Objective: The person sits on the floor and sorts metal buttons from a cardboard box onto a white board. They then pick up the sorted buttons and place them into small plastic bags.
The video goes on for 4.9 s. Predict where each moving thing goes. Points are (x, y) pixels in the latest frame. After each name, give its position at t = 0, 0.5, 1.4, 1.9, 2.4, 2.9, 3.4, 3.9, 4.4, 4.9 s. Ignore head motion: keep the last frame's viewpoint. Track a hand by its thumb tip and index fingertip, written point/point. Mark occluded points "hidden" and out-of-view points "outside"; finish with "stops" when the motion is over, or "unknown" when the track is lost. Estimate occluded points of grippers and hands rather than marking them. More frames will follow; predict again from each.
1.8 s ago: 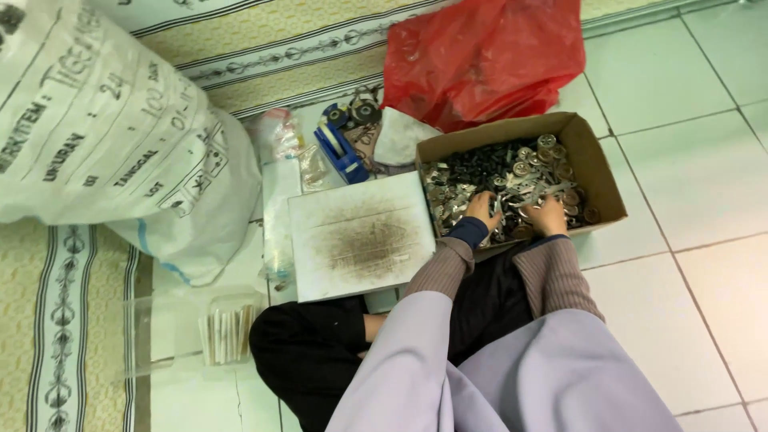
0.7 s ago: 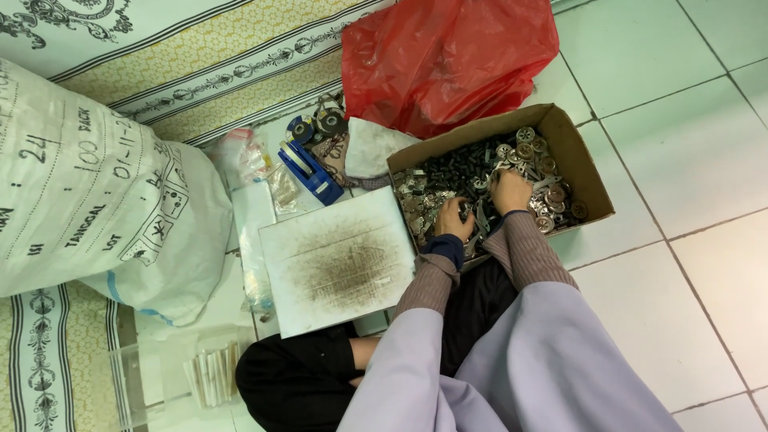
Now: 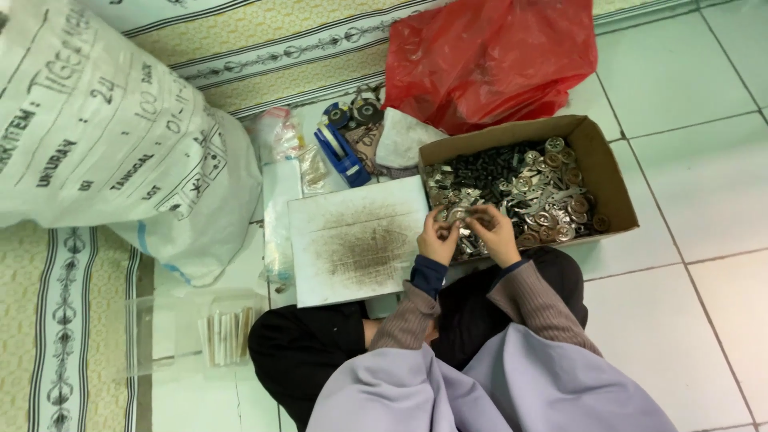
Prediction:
round silver metal button: (457, 216) (380, 258) stops
round silver metal button: hidden hidden hidden hidden hidden (489, 197) (474, 201) (445, 236) (386, 254) (384, 242)
left hand: (457, 224)/(442, 209) (377, 263)/(368, 256) (492, 214)/(485, 190) (484, 222)/(479, 212) (486, 220)/(483, 211) (483, 204)/(471, 188) (473, 203)/(467, 199) (435, 240)/(436, 236) (381, 271)/(372, 267) (379, 261)/(374, 250)
right hand: (466, 219)/(469, 207) (380, 263)/(378, 257) (536, 198)/(541, 195) (505, 196)/(510, 182) (507, 184)/(521, 176) (493, 199)/(490, 192) (481, 209)/(482, 194) (445, 241)/(445, 236) (389, 275)/(389, 259) (382, 276)/(381, 250)

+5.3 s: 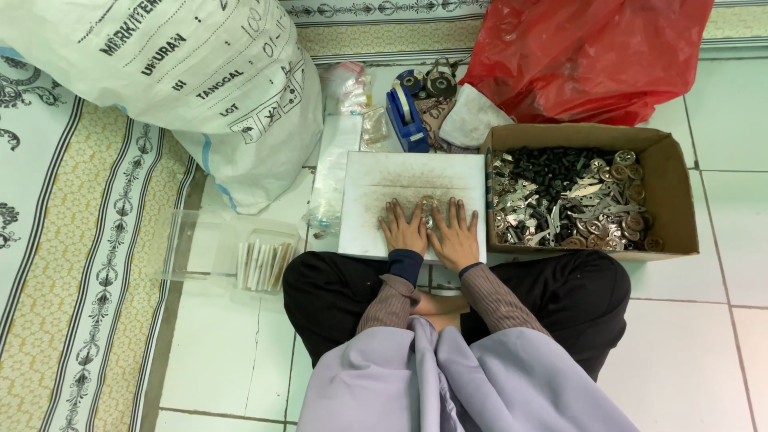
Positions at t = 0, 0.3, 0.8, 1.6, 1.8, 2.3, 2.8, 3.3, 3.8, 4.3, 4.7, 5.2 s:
round silver metal button: hidden hidden hidden (528, 190) (525, 187) (440, 220) (437, 211) (441, 202) stops
round silver metal button: hidden hidden hidden hidden hidden hidden hidden hidden hidden (520, 181) (459, 216) (432, 222)
left hand: (424, 217)/(420, 201) (448, 210)/(451, 199) (514, 205)/(514, 203) (516, 195)/(516, 191) (523, 186)/(521, 181) (438, 223)/(435, 215) (428, 217)/(424, 204) (483, 208)/(485, 197) (506, 204)/(503, 211) (520, 177)/(518, 175) (455, 212)/(453, 203) (426, 226)/(428, 212)
right hand: (427, 229)/(432, 205) (475, 206)/(480, 189) (522, 210)/(520, 206) (523, 196)/(527, 182) (529, 187)/(530, 182) (446, 226)/(443, 215) (434, 235)/(438, 211) (534, 184)/(533, 177) (510, 209)/(505, 196) (525, 177)/(525, 174) (466, 215)/(465, 209) (430, 239)/(428, 223)

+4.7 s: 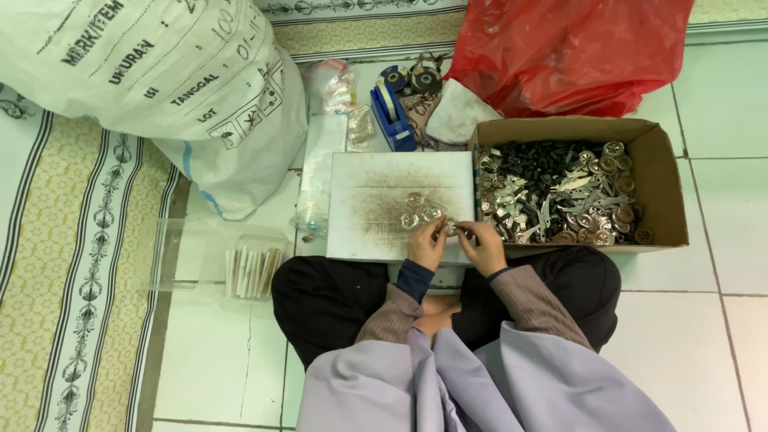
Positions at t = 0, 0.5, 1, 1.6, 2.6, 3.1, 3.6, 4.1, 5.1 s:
round silver metal button: (451, 228) (424, 235) (423, 233) stops
left hand: (446, 226)/(444, 217) (418, 242)/(419, 227) (415, 242)/(412, 225) (514, 198)/(517, 192) (499, 224)/(495, 226) (500, 221)/(498, 221) (501, 218)/(502, 223) (513, 213)/(513, 199) (541, 219)/(537, 213)
right hand: (457, 229)/(456, 224) (421, 255)/(419, 239) (420, 258)/(415, 234) (553, 189)/(552, 186) (538, 233)/(545, 235) (542, 226)/(545, 230) (534, 227)/(541, 231) (574, 219)/(597, 209) (567, 228)/(582, 225)

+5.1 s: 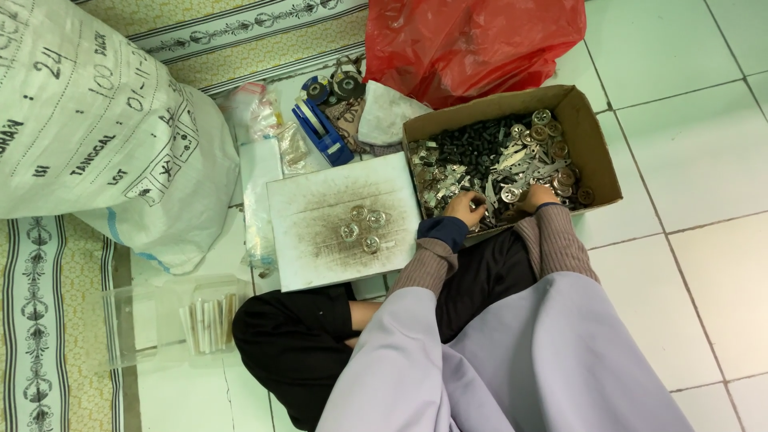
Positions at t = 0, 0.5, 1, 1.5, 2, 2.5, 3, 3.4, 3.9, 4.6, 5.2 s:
round silver metal button: hidden hidden (472, 185) (473, 181) (404, 235) (393, 233) (393, 231) (393, 231) (393, 231) hidden hidden
round silver metal button: hidden hidden hidden hidden hidden hidden hidden hidden hidden (420, 221) (381, 247)
left hand: (486, 204)/(482, 198) (479, 194)/(474, 187) (472, 185)/(467, 186) (474, 177)/(468, 175) (402, 241)/(394, 235) (370, 250)/(368, 242) (450, 219)/(448, 207) (457, 195)/(457, 183) (455, 188)/(455, 185) (417, 227)/(408, 221) (375, 256)/(370, 246)
right hand: (512, 207)/(527, 200) (502, 186)/(503, 180) (477, 182)/(482, 181) (481, 177)/(480, 172) (407, 238)/(404, 234) (385, 264)/(380, 238) (463, 192)/(465, 182) (467, 192)/(465, 181) (464, 198)/(463, 184) (419, 227)/(418, 216) (381, 267)/(375, 252)

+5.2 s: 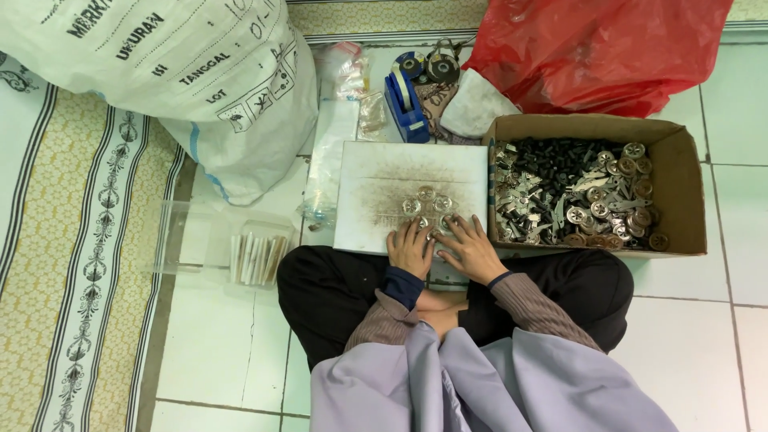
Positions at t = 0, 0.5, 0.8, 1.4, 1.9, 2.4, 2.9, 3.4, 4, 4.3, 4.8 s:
round silver metal button: hidden hidden hidden hidden hidden (558, 195) (486, 211) (426, 214) (423, 211) stops
left hand: (434, 238)/(431, 227) (420, 228)/(411, 209) (421, 229)/(414, 207) (517, 226)/(515, 204) (567, 219)/(565, 208) (557, 198)/(556, 186) (480, 218)/(486, 216) (418, 227)/(427, 223) (427, 217)/(434, 212) (552, 184)/(557, 178) (570, 213)/(569, 208)
right hand: (437, 250)/(434, 234) (442, 234)/(446, 204) (433, 233)/(442, 203) (562, 196)/(586, 175) (569, 218)/(586, 209) (568, 197)/(570, 191) (502, 210)/(496, 207) (443, 217)/(434, 218) (477, 210)/(466, 199) (584, 176)/(590, 170) (583, 204)/(598, 196)

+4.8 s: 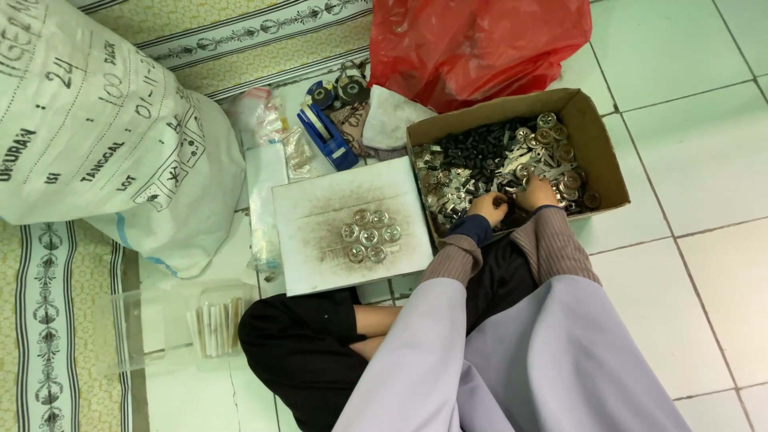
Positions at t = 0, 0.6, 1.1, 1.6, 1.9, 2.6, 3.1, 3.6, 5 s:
round coppery metal button: hidden (495, 189) (436, 232) (389, 259) (391, 259) (387, 257) (387, 257) (387, 257) hidden
round silver metal button: hidden hidden hidden hidden hidden hidden hidden (494, 195) (385, 259)
left hand: (507, 204)/(506, 199) (487, 191)/(486, 185) (426, 245)/(427, 239) (376, 283)/(380, 274) (376, 286)/(377, 273) (506, 204)/(504, 186) (499, 210)/(496, 205) (485, 195)/(486, 190) (383, 269)/(376, 250)
right hand: (517, 191)/(530, 179) (495, 193)/(499, 182) (435, 239)/(431, 238) (391, 274)/(389, 274) (394, 273)/(389, 273) (509, 190)/(523, 177) (520, 198)/(521, 200) (496, 200)/(498, 194) (401, 268)/(392, 264)

